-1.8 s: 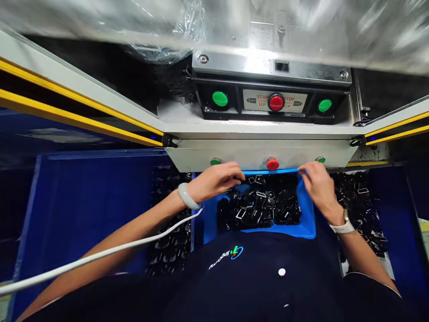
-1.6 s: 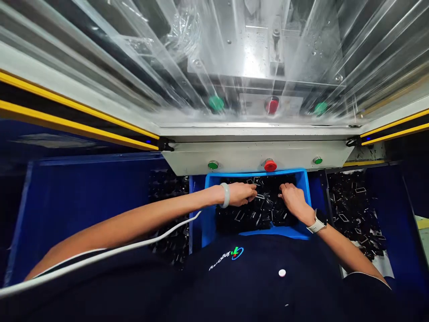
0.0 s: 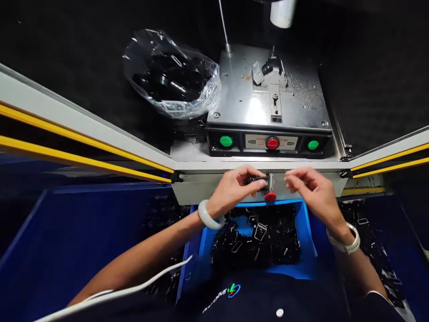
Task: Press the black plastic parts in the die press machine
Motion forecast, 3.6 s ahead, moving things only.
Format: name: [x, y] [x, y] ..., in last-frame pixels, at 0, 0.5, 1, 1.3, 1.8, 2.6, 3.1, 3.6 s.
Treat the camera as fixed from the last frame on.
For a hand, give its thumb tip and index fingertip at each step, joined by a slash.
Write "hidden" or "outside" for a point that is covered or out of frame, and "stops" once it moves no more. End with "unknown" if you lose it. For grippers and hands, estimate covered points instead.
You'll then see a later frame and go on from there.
black plastic part: [262, 183] [248, 71] [272, 56] [275, 70] hidden hidden hidden hidden
black plastic part: hidden hidden hidden hidden hidden [260, 230] [266, 223] [267, 201]
left hand: [267, 184]/[263, 180] [243, 61]/[243, 68] [279, 47]/[268, 54] [238, 138]/[239, 139] [218, 192]/[222, 181] [257, 236]/[245, 237] [267, 228]/[259, 228] [264, 196]/[265, 195]
right hand: [286, 178]/[284, 177] [260, 51]/[280, 50] [339, 202]/[341, 189] [317, 196]/[316, 192] [315, 188]/[321, 188] [283, 228]/[278, 223] [283, 225]/[281, 226] [282, 206]/[287, 205]

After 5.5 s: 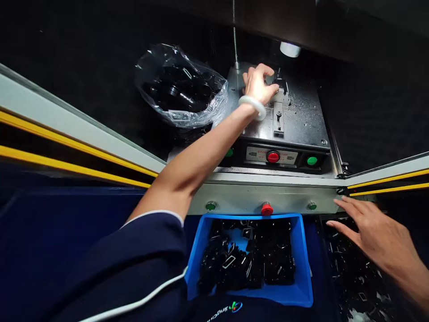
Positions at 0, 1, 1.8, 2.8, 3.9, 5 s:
black plastic part: [276, 83] hidden hidden [276, 93] hidden hidden
left hand: [274, 90]/[274, 80] [227, 224]/[224, 226] [241, 239]/[242, 238] [264, 222]/[263, 202] unknown
right hand: [333, 221]/[334, 202] [282, 224]/[282, 224] [273, 232]/[270, 234] [263, 216]/[265, 215] [334, 226]/[333, 206] [273, 241]/[272, 239]

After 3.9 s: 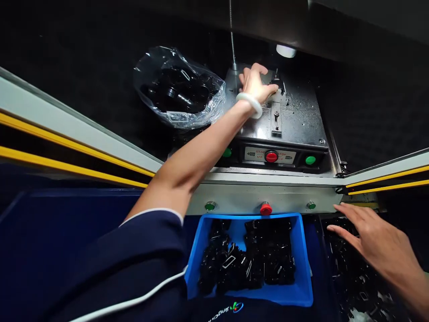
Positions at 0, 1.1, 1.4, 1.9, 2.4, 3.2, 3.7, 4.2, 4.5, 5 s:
black plastic part: hidden hidden [228, 261] [251, 241] [255, 229] [259, 183] [256, 80] [272, 88] stops
right hand: [332, 225]/[332, 205] [273, 241]/[271, 239] [258, 248]/[256, 247] [273, 235]/[271, 227] [264, 230]/[265, 229] [268, 180]/[269, 181] [268, 75]/[280, 75] [319, 221]/[318, 204] [311, 206]/[309, 203] [313, 205]/[310, 202]

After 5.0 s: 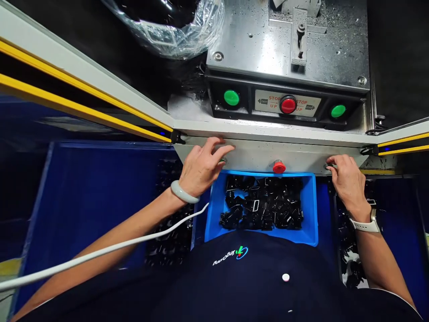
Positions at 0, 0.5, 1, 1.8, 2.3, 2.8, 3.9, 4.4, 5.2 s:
black plastic part: hidden hidden [267, 193] [269, 162] [271, 0] outside hidden hidden hidden
left hand: [223, 160]/[233, 150] [247, 191]/[256, 181] [254, 199]/[250, 193] [274, 171]/[277, 159] outside outside [252, 188]/[259, 193] [249, 197]/[255, 202] [263, 187]/[270, 177]
right hand: [331, 166]/[327, 163] [265, 192]/[261, 190] [276, 192]/[273, 192] [278, 164]/[282, 164] outside [361, 175]/[363, 153] [292, 182]/[291, 182] [283, 190]/[278, 189] [292, 191]/[288, 184]

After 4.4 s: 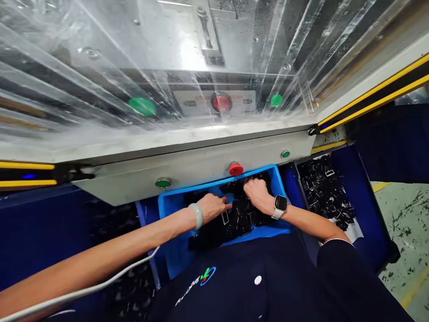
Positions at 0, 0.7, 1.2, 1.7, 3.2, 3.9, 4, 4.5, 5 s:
black plastic part: hidden [217, 195] [218, 193] [222, 184] outside hidden hidden hidden hidden
left hand: [218, 207]/[228, 209] [219, 196]/[227, 181] [217, 190]/[225, 180] [217, 193]/[231, 167] outside [161, 177]/[161, 163] [160, 177]/[162, 165] [214, 201]/[227, 196] [225, 208]/[226, 195]
right hand: [252, 188]/[247, 189] [254, 188]/[250, 182] [252, 181]/[253, 174] [231, 185]/[233, 182] [309, 163]/[314, 139] [287, 150]/[286, 150] [287, 150]/[287, 149] [238, 193]/[241, 187] [246, 189]/[246, 187]

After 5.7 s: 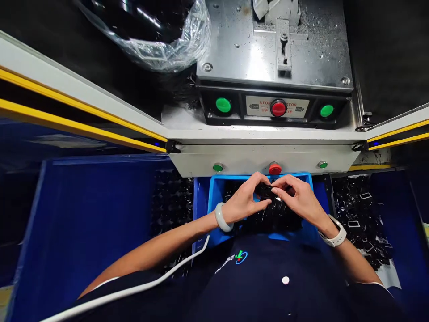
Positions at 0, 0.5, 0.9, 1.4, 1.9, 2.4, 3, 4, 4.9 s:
black plastic part: [266, 191] [252, 72] outside outside hidden hidden hidden hidden outside
black plastic part: hidden hidden hidden hidden hidden hidden hidden [269, 200] outside
left hand: [269, 199]/[269, 187] [252, 71]/[247, 71] outside [246, 72]/[249, 68] [219, 166]/[219, 152] [253, 188]/[253, 187] [202, 235]/[200, 242] [264, 195]/[269, 190] outside
right hand: [273, 189]/[273, 188] outside [293, 48]/[308, 21] [329, 173]/[327, 164] [324, 164]/[325, 162] [279, 196]/[277, 194] [275, 207]/[271, 204] [291, 186]/[292, 185] outside

